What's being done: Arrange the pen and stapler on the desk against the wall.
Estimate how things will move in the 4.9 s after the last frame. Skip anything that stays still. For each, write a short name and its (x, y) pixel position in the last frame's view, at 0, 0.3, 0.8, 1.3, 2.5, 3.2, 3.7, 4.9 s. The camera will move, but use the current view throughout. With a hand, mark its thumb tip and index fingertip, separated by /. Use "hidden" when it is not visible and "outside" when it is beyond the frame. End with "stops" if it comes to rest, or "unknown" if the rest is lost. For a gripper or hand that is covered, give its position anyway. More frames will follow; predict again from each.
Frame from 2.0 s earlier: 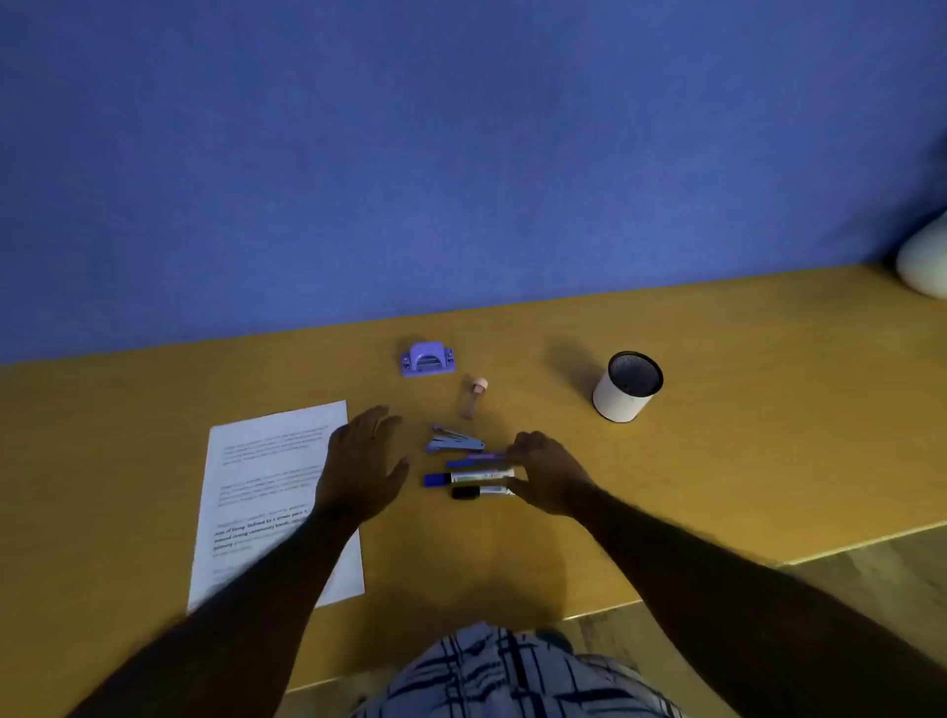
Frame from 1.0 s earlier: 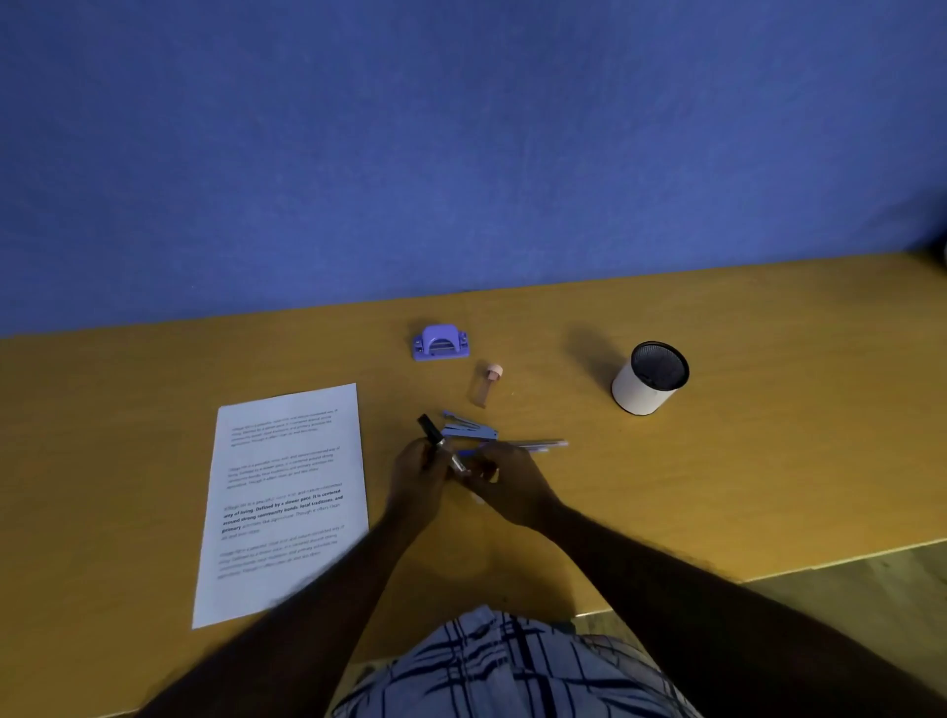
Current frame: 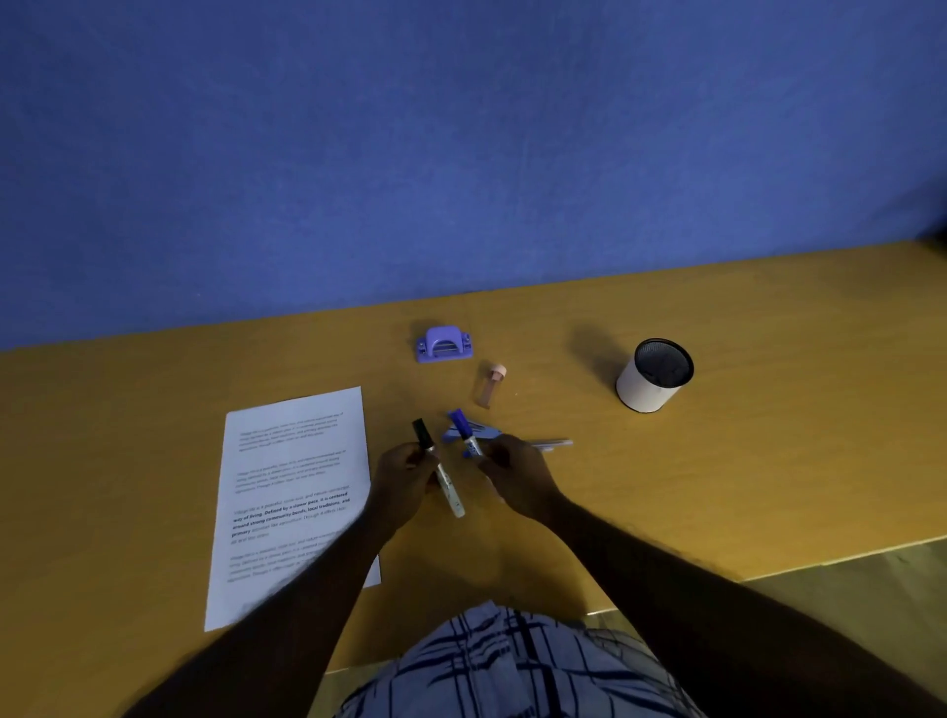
black-capped marker: (438, 468) (469, 443) (507, 393) (574, 307) stops
blue-capped marker: (469, 438) (478, 432) (520, 391) (581, 300) stops
pair of blue and purple pens: (539, 446) (539, 446) (539, 446) (539, 446) (539, 446) (539, 446) (539, 446) (545, 380)
left hand: (435, 452)/(441, 461) (470, 428)/(472, 429) (509, 378)/(510, 380) (539, 357)/(534, 352) (577, 312)/(577, 323) (550, 322)/(541, 321) (487, 384)/(488, 380) (460, 403)/(462, 400)
right hand: (479, 458)/(486, 464) (479, 440)/(486, 443) (513, 400)/(518, 386) (572, 309)/(581, 301) (585, 307)/(590, 308) (588, 300)/(591, 298) (529, 398)/(525, 386) (530, 442)/(530, 438)

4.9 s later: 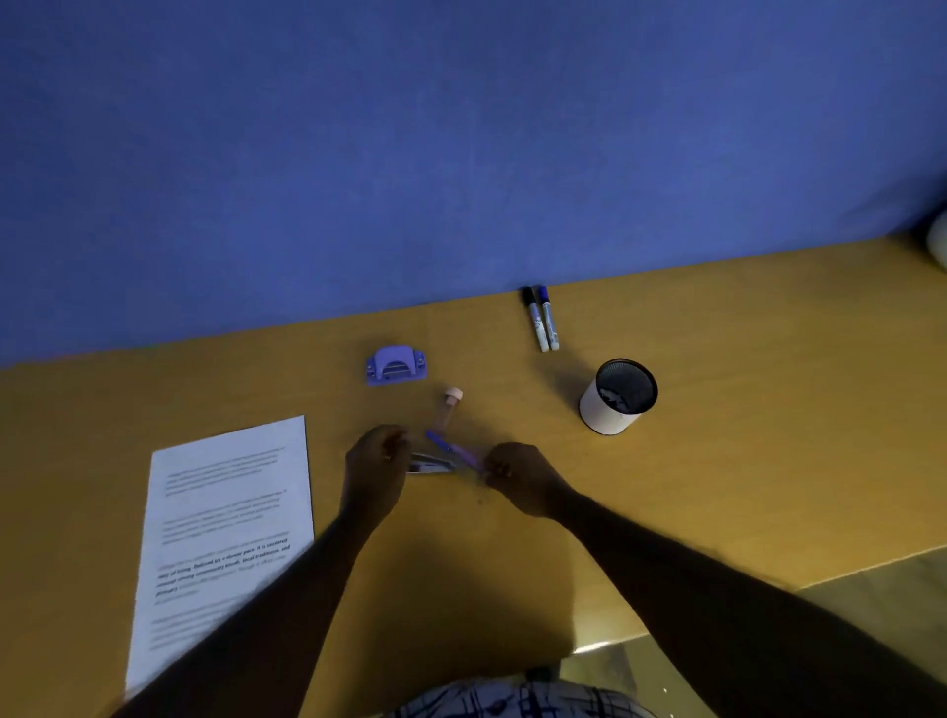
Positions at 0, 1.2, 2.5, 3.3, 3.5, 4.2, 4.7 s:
pair of blue and purple pens: (471, 459) (532, 364) (564, 323) (563, 309) stops
small blue stapler: (429, 465) (429, 465) (429, 465) (429, 465) (429, 465) (430, 465) (413, 446)
left hand: (407, 438)/(410, 434) (518, 343)/(523, 338) (532, 327)/(528, 338) (465, 363)/(458, 348) (435, 397)/(430, 380) (425, 471)/(425, 454) (406, 456)/(402, 445)
right hand: (485, 476)/(485, 470) (528, 357)/(526, 359) (573, 311)/(573, 315) (546, 310)/(545, 311) (509, 355)/(513, 350) (441, 471)/(441, 452) (435, 397)/(462, 381)

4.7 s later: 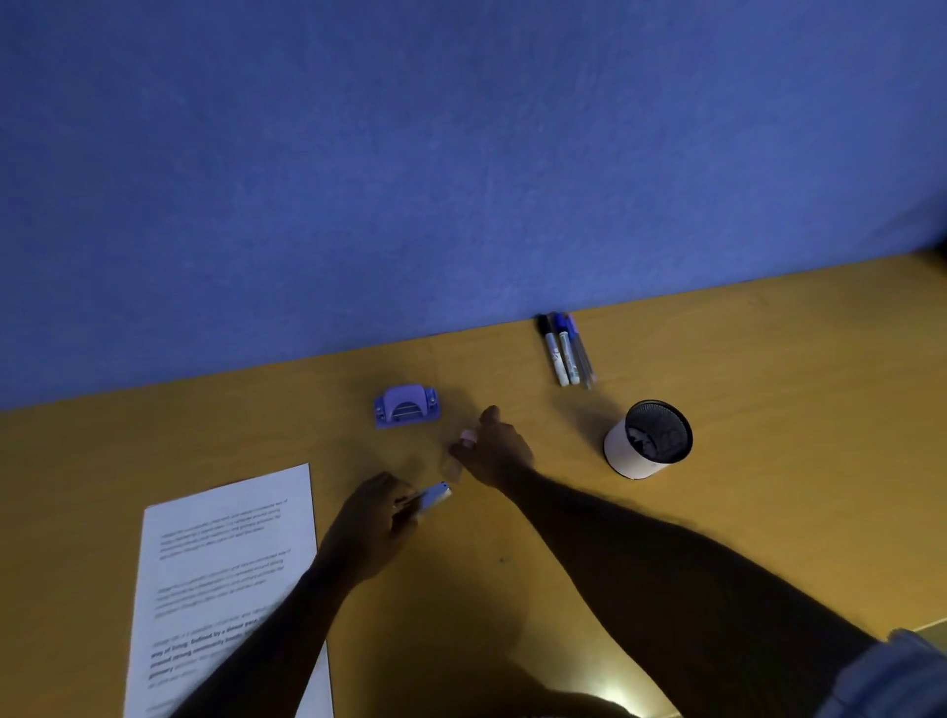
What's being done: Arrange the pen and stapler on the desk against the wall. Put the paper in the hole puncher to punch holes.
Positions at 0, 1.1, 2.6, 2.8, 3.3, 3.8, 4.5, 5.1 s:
small blue stapler: (428, 499) (521, 396) (618, 352) (624, 360) stops
small clear bottle with pink cap: (460, 452) (600, 319) (592, 324) stops
left hand: (421, 512)/(417, 499) (527, 403)/(524, 400) (560, 364)/(557, 358) (550, 369)/(548, 361) (538, 373)/(534, 363) (511, 387)/(506, 374) (395, 527)/(375, 480) (239, 607)/(203, 571)
right hand: (450, 443)/(478, 422) (597, 311)/(605, 310) (604, 341)/(626, 348) (613, 352)/(634, 354) (605, 344)/(631, 354) (584, 336)/(608, 329) (458, 507)/(464, 444) (340, 589)/(349, 520)

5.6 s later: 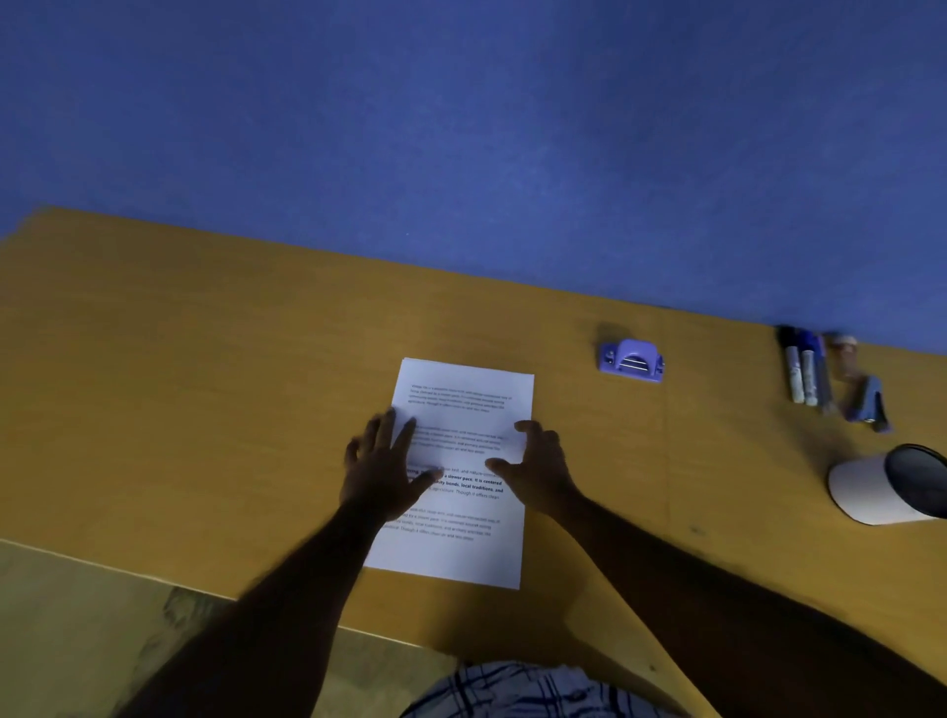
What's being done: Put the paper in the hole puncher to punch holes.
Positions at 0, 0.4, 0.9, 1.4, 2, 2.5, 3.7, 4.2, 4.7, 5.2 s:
printed white paper sheets: (454, 466) (454, 467) (453, 468) (455, 468) (461, 462) (547, 422) (605, 492) (618, 448) (617, 437) (608, 433)
left hand: (440, 468)/(410, 417) (439, 470)/(410, 420) (439, 468)/(409, 419) (439, 468)/(410, 419) (419, 441)/(385, 399) (413, 445)/(448, 445) (535, 472)/(542, 461) (551, 407)/(546, 399) (555, 392)/(552, 388) (545, 389)/(549, 385)
right hand: (487, 464)/(517, 427) (484, 444)/(520, 435) (486, 437)/(502, 440) (493, 445)/(504, 446) (503, 452)/(501, 434) (591, 433)/(588, 419) (695, 474)/(688, 478) (712, 452)/(704, 455) (711, 440)/(711, 440) (707, 433)/(703, 433)

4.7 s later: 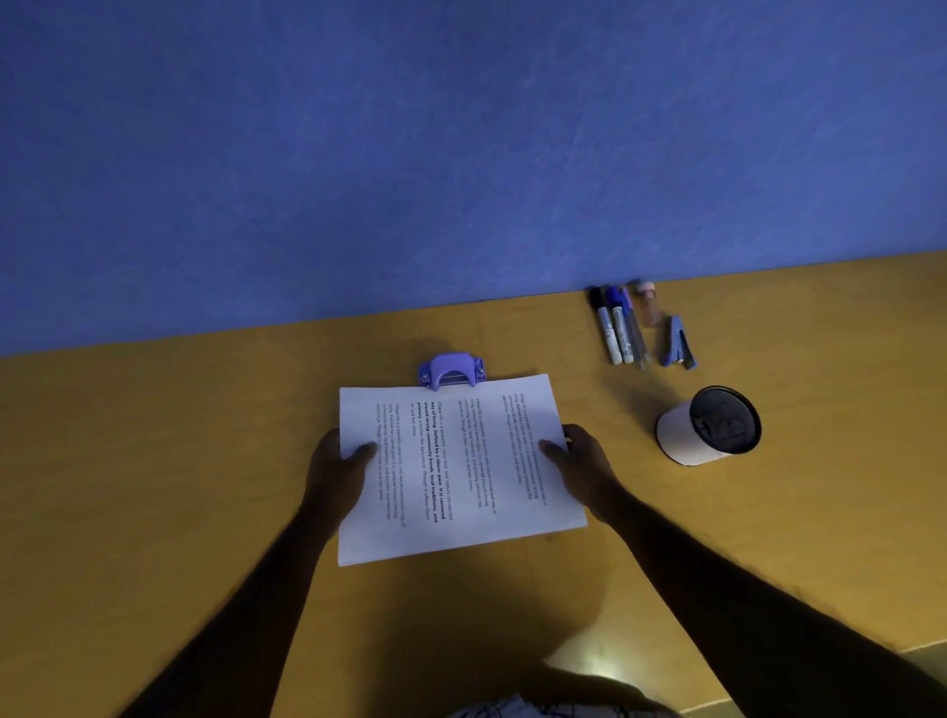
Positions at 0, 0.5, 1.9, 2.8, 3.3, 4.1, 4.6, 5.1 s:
right hand: (543, 438)/(545, 436) (538, 433)/(536, 431) (547, 409)/(549, 409) (439, 359)/(454, 352) (441, 366)/(457, 354) (441, 363)/(466, 345) (438, 358)/(459, 349) (497, 362)/(499, 369)

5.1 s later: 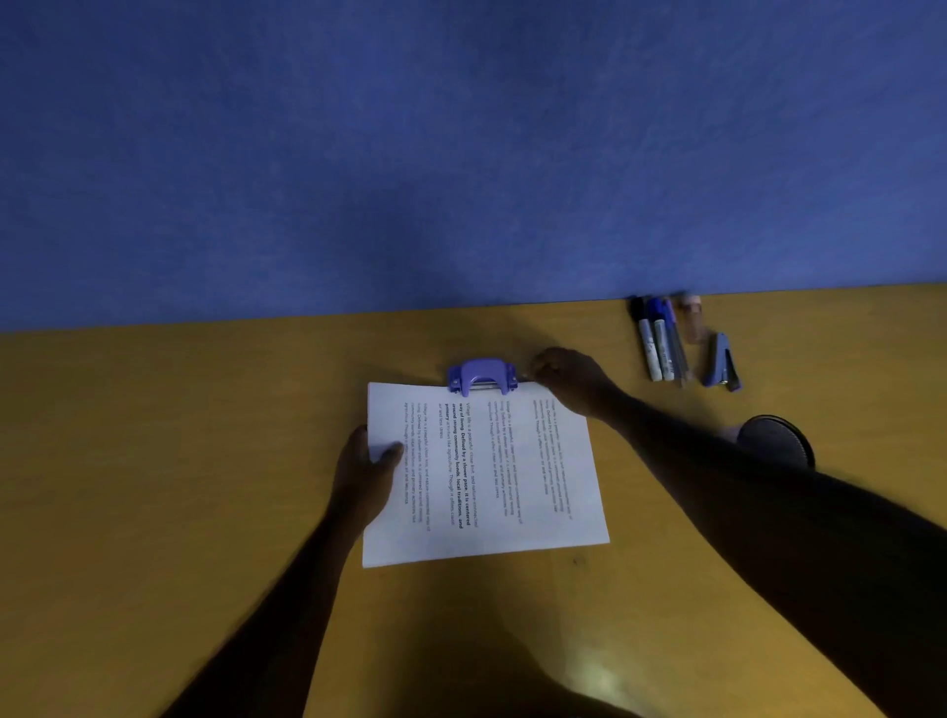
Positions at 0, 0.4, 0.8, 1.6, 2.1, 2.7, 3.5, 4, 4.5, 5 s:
printed white paper sheets: (481, 469) (482, 491) (479, 515) (528, 482) (528, 476) (546, 490) (494, 423) (488, 429) (491, 465) (506, 476)
left hand: (400, 441)/(390, 435) (403, 461)/(395, 451) (391, 496)/(390, 475) (424, 533)/(422, 496) (441, 496)/(437, 459) (489, 495)/(469, 441) (445, 493)/(415, 437) (345, 515)/(338, 477) (377, 486)/(369, 447) (416, 491)/(411, 478)
right hand: (531, 371)/(532, 378) (544, 412)/(546, 406) (576, 426)/(586, 414) (558, 536)/(550, 503) (598, 495)/(595, 459) (604, 495)/(623, 438) (570, 528)/(562, 504) (641, 468)/(624, 422) (634, 458)/(639, 436) (614, 456)/(614, 452)

